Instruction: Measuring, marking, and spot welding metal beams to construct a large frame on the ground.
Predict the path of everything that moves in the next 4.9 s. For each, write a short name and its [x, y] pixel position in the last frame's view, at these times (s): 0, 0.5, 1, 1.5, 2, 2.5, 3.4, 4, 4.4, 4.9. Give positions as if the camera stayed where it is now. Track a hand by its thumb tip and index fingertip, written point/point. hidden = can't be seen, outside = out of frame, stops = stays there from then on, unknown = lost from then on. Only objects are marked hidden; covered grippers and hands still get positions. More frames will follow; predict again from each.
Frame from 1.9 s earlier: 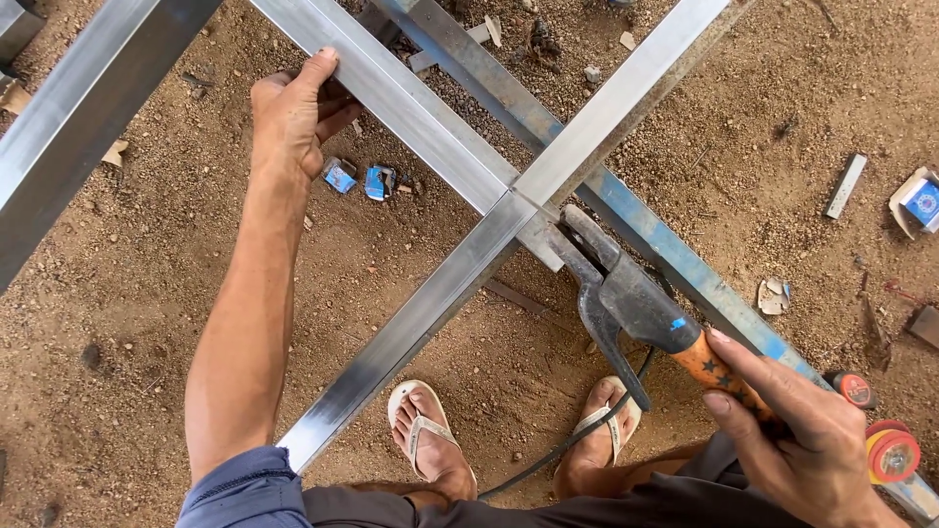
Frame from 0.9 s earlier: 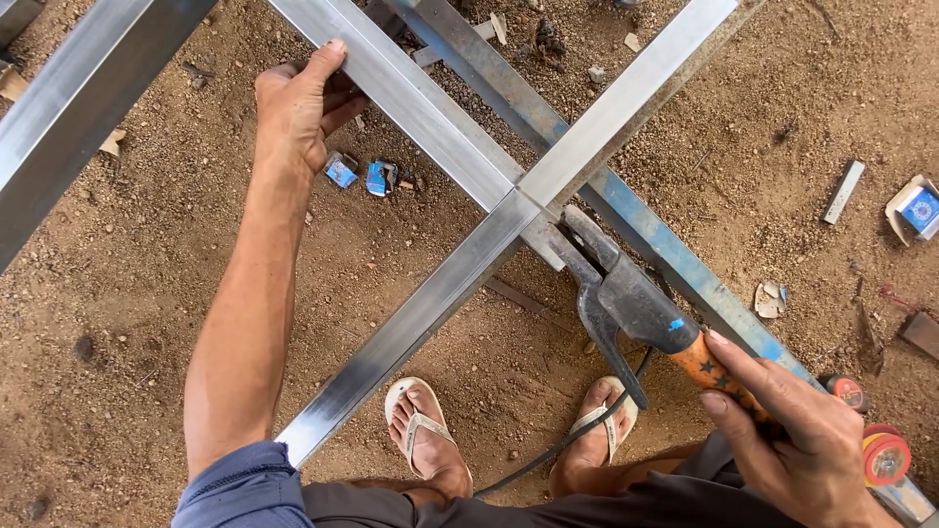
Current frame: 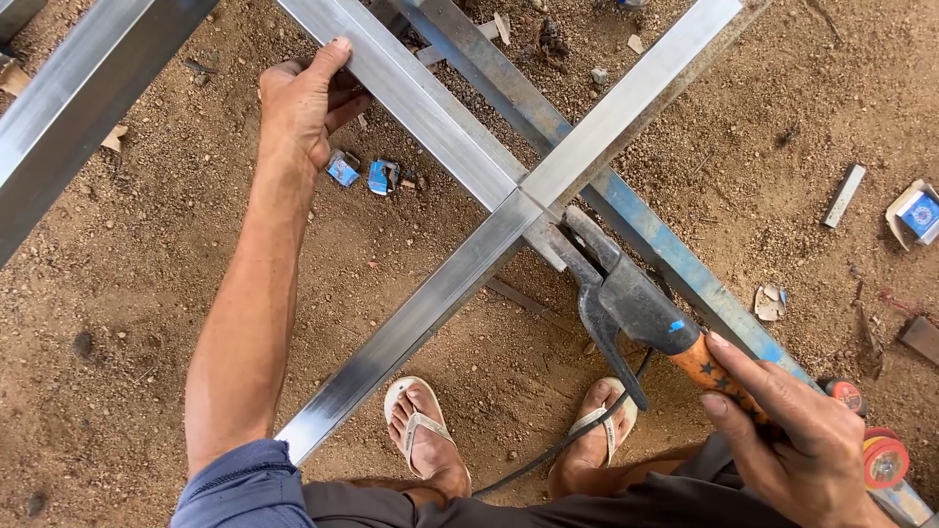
welding electrode holder with orange handle: [647, 309] [647, 309] [635, 314] [652, 306] [669, 315] [645, 322] [645, 321] [639, 321] [624, 335] [622, 337]
right hand: [710, 401]/[723, 343] [709, 400]/[722, 342] [699, 405]/[709, 344] [724, 397]/[735, 346] [729, 399]/[748, 351] [717, 397]/[728, 351] [711, 400]/[725, 352] [705, 399]/[715, 348] [696, 405]/[701, 354] [689, 410]/[693, 359]

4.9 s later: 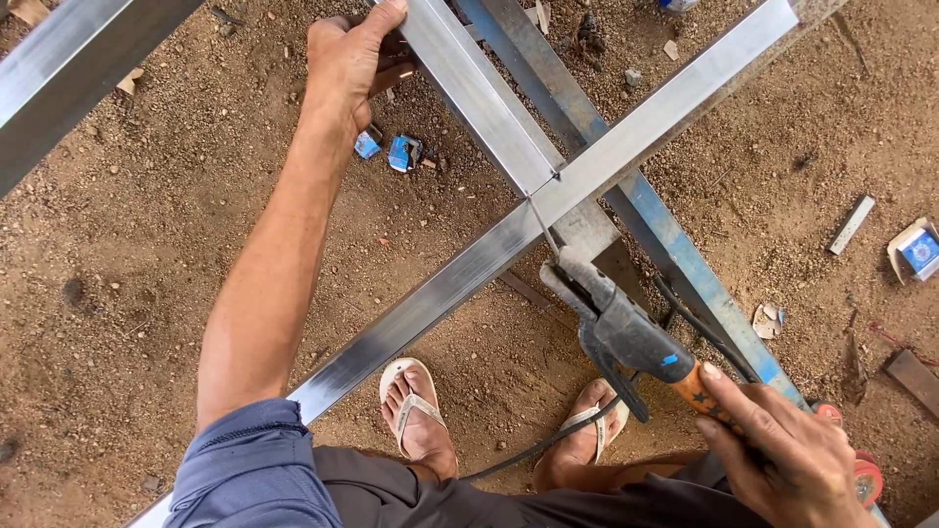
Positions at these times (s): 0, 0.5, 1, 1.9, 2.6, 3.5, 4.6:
welding electrode holder with orange handle: [640, 339] [685, 305] [703, 324] [668, 326] [646, 339] outside outside
right hand: [699, 417]/[712, 367] [747, 396]/[750, 345] [756, 411]/[779, 364] [724, 413]/[742, 367] [718, 413]/[728, 362] outside outside

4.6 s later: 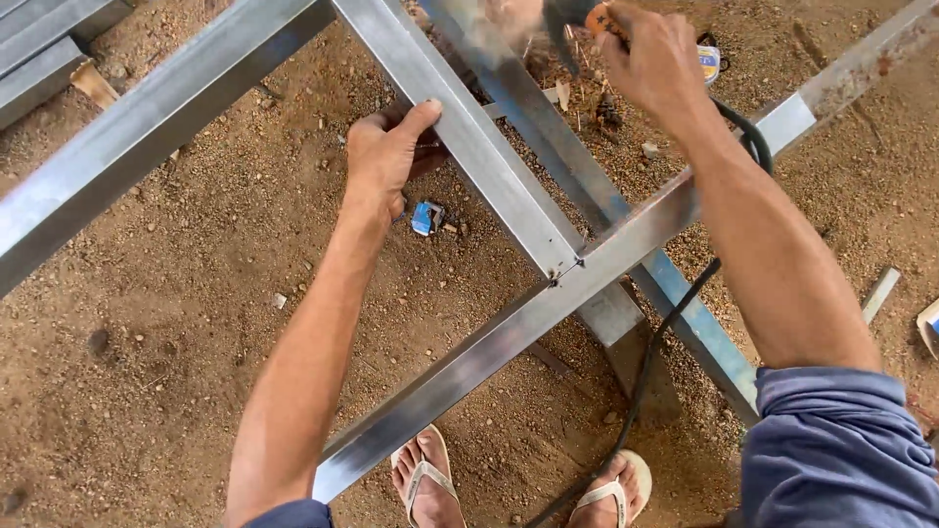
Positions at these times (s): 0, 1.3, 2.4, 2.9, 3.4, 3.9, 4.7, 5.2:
welding electrode holder with orange handle: [575, 15] [732, 409] [686, 388] [679, 391] [760, 393] [706, 389] [794, 357] outside
left hand: [431, 105]/[423, 112] [431, 114]/[412, 124] [433, 114]/[411, 122] [437, 112]/[430, 127] [435, 111]/[411, 119] [434, 108]/[400, 120] [432, 103]/[409, 114] [416, 72]/[385, 89]
right hand: [603, 35]/[607, 9] [815, 507]/[824, 448] [757, 485]/[767, 431] [754, 484]/[761, 432] [832, 493]/[842, 437] [776, 487]/[785, 431] [853, 459]/[855, 397] outside

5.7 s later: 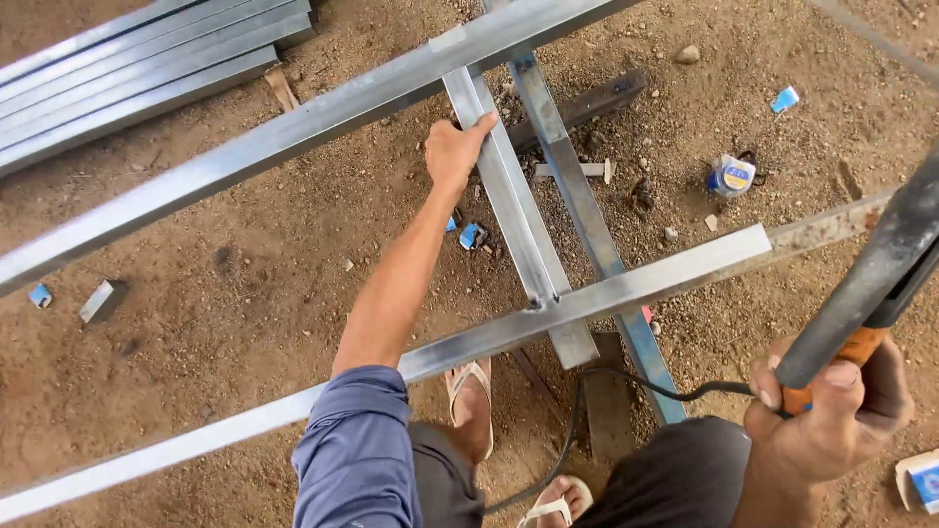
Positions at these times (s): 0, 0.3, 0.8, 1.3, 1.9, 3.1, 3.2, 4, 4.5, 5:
welding electrode holder with orange handle: [873, 286] [774, 223] [679, 154] [610, 111] [526, 107] [523, 114] [523, 114] [520, 114] [524, 109] [539, 103]
right hand: [836, 362]/[822, 364] [752, 312]/[741, 314] [691, 246]/[692, 235] [636, 174]/[638, 156] [563, 159]/[567, 128] [559, 162]/[561, 137] [558, 161]/[560, 137] [557, 162]/[559, 138] [560, 156]/[557, 132] [576, 156]/[581, 135]

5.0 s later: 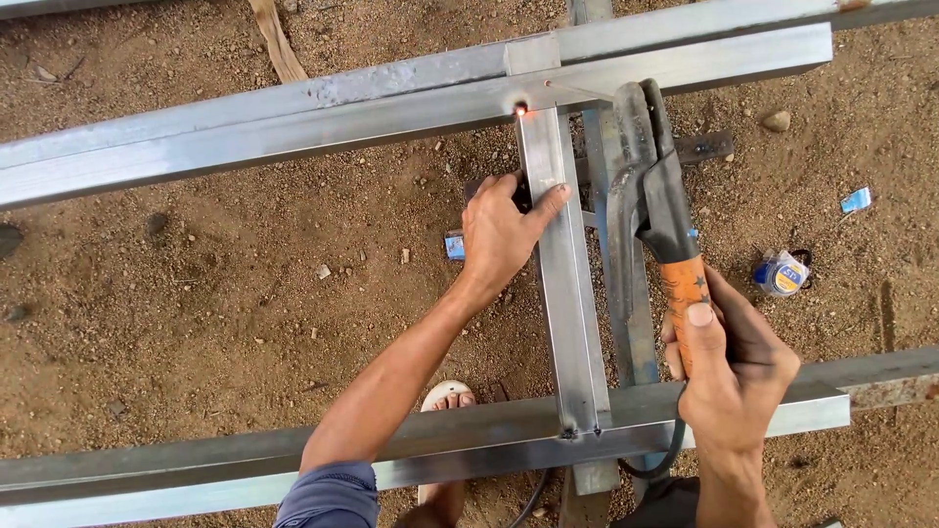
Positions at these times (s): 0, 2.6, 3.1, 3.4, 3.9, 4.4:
welding electrode holder with orange handle: [663, 217] outside hidden hidden hidden hidden
blue tape measure: [782, 273] [842, 266] hidden hidden hidden outside
right hand: [697, 309]/[700, 269] [832, 272]/[836, 254] unknown

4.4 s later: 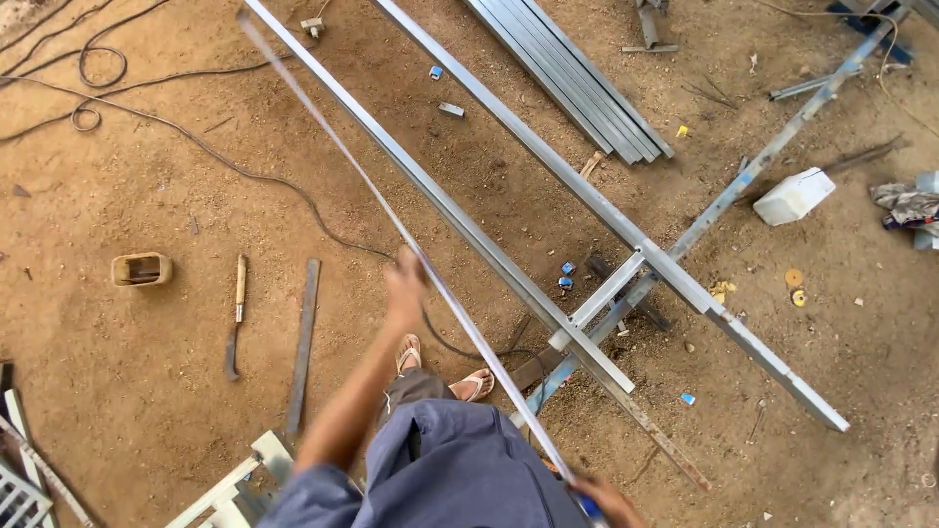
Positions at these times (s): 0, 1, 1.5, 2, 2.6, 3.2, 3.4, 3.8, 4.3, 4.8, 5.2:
blue tape measure: [587, 506] [532, 428] [505, 390] [496, 343] [473, 310] [469, 314] [467, 312] [462, 318] [464, 324] [464, 327] [468, 320]
left hand: [398, 247]/[410, 270] [390, 225]/[406, 237] [417, 225]/[424, 233] [364, 149]/[378, 160] [412, 400]/[391, 392] [419, 403]/[404, 392] [423, 397]/[407, 389] [426, 403]/[409, 395] [426, 402]/[410, 393] [427, 396]/[411, 389] [427, 391]/[412, 383]
right hand: [567, 482]/[564, 478] [549, 446]/[555, 444] [484, 368]/[493, 376] [487, 319]/[483, 329] [467, 292]/[463, 300] [463, 297]/[464, 298] [461, 297]/[460, 300] [456, 301]/[454, 308] [460, 307]/[458, 311] [459, 309]/[458, 314] [464, 302]/[460, 311]

